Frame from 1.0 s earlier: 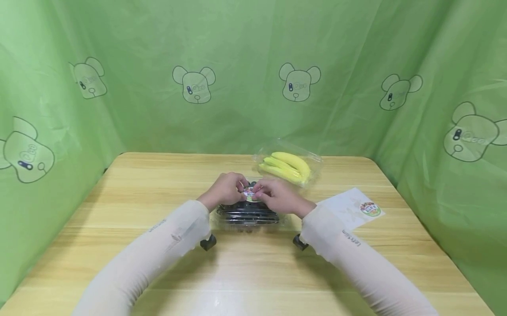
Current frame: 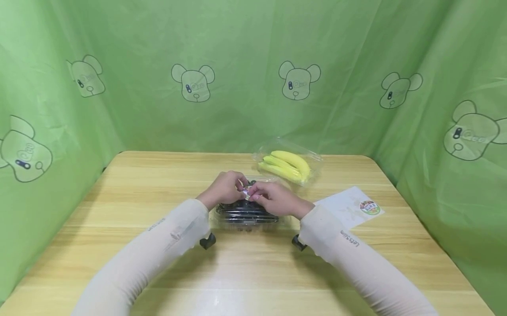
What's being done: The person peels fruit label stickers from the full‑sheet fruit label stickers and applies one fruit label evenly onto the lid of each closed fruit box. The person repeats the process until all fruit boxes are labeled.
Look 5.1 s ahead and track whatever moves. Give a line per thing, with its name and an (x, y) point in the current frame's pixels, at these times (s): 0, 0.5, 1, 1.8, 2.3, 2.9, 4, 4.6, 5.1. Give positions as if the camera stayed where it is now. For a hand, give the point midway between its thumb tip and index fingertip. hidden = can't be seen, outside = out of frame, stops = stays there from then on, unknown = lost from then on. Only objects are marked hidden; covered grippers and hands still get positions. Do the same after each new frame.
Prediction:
left hand: (259, 190) (259, 185) (242, 165) (229, 177) (232, 184) unknown
right hand: (263, 197) (269, 190) (283, 174) (290, 182) (287, 182) (285, 184) (291, 185) stops

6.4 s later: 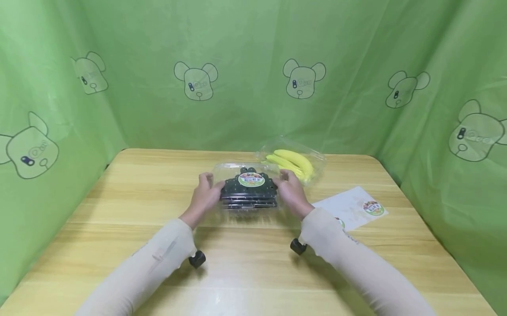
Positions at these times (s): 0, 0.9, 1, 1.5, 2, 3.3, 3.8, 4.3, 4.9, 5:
clear plastic box of dark grapes: (248, 190) (240, 178) (238, 177) (236, 174) (232, 170) (226, 167) (224, 168) stops
oval fruit label sticker: (251, 179) (242, 168) (241, 167) (238, 162) (236, 159) (230, 158) (229, 157) (226, 158) stops
left hand: (231, 176) (223, 169) (222, 169) (219, 164) (218, 161) (212, 159) (211, 159) (209, 159) (206, 161) (206, 161)
right hand: (289, 172) (281, 164) (280, 163) (276, 159) (273, 157) (266, 160) (264, 161) (261, 162) stops

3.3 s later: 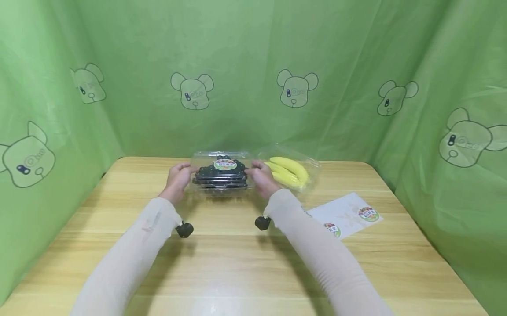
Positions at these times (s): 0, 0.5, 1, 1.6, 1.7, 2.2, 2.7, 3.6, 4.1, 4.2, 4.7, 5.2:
left hand: (208, 166) (207, 165) (205, 166) (202, 168) (202, 168) (202, 167) (202, 167) (202, 166) (203, 161) (204, 159) (226, 147) (253, 146)
right hand: (261, 166) (259, 167) (256, 169) (254, 169) (254, 169) (253, 169) (253, 169) (252, 169) (261, 169) (264, 168) (280, 164) (303, 158)

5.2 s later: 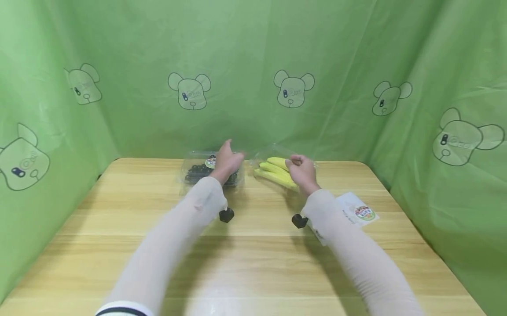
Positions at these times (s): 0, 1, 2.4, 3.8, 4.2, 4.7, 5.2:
left hand: (250, 146) (270, 153) (273, 161) stops
right hand: (300, 158) (328, 168) (331, 171) (330, 173) (331, 171) stops

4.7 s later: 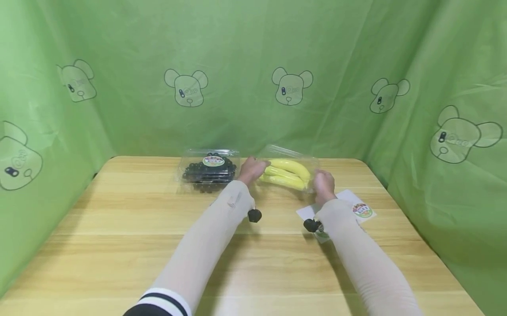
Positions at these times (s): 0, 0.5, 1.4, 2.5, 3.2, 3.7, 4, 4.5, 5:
clear plastic box of bananas: (287, 171) (288, 170) (286, 169) (281, 179) (276, 187) (274, 194) (271, 199) (269, 203) (268, 207)
left hand: (274, 159) (275, 158) (271, 157) (261, 163) (256, 172) (254, 176) (250, 180) (248, 187) (247, 191)
right hand: (330, 169) (332, 167) (333, 164) (330, 168) (326, 174) (322, 180) (319, 183) (318, 187) (315, 190)

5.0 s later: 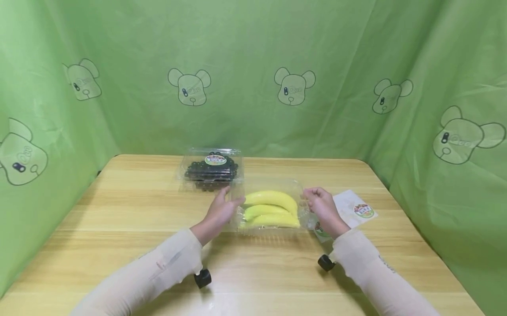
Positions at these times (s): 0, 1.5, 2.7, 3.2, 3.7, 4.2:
right hand: (316, 190) (311, 195) (310, 196) (311, 196) (311, 196) (319, 202)

